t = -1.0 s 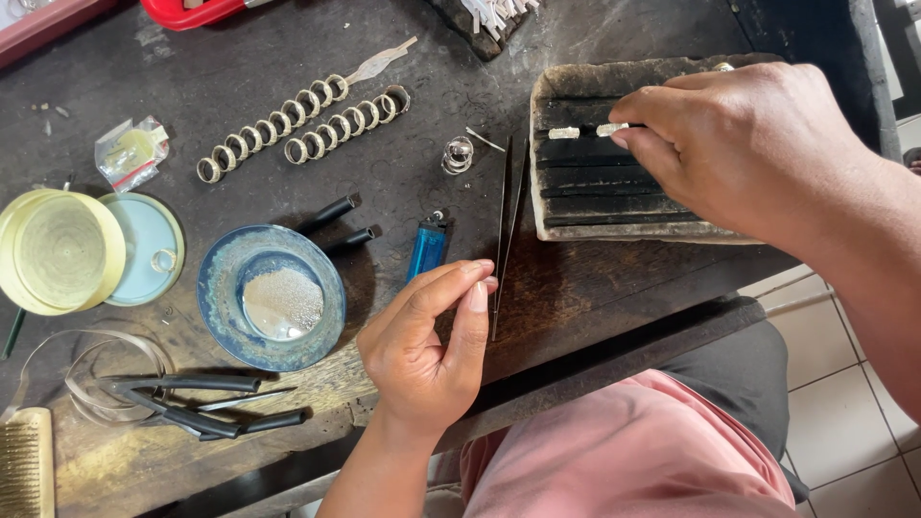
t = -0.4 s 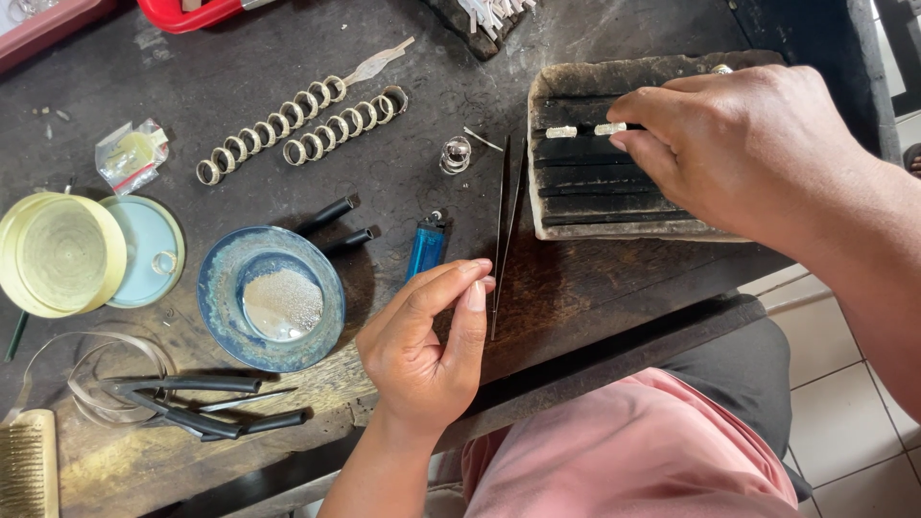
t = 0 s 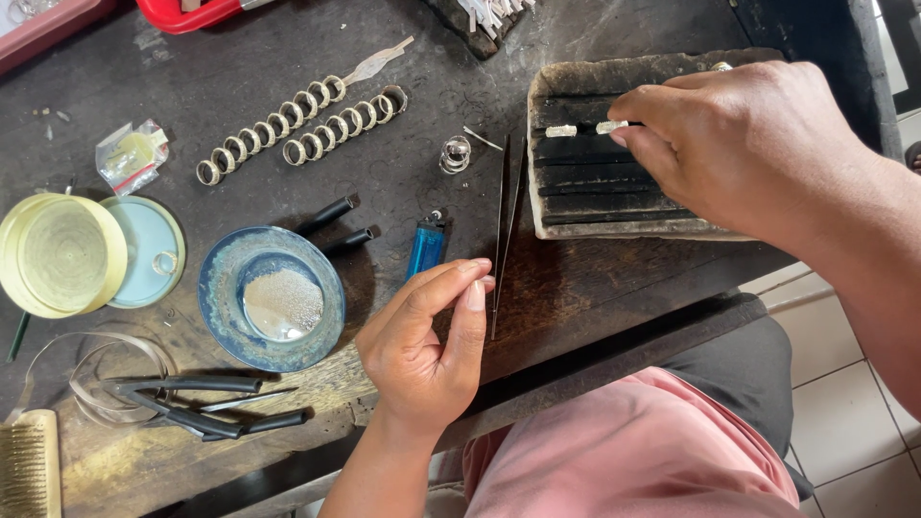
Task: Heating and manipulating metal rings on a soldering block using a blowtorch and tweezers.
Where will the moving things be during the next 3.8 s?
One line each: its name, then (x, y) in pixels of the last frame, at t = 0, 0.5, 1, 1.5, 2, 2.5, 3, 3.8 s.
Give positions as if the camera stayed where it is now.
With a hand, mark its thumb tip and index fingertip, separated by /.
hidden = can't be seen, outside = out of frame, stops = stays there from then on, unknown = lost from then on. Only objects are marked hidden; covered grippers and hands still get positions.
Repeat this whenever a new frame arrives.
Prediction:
silver band ring: (207, 173) (207, 173) (207, 173) (207, 173) (207, 173) (207, 173) (208, 174) (175, 168)
left hand: (470, 285)/(481, 269) (472, 283)/(483, 268) (473, 282)/(484, 267) (474, 281)/(482, 268) (293, 307)/(310, 283) (190, 171)/(179, 187) (185, 174)/(205, 195) (159, 180)/(186, 189)
right hand: (625, 129)/(625, 116) (625, 128)/(619, 116) (624, 134)/(622, 111) (652, 126)/(654, 97) (592, 338)/(583, 321) (595, 325)/(587, 314) (588, 333)/(578, 319) (586, 334)/(576, 316)

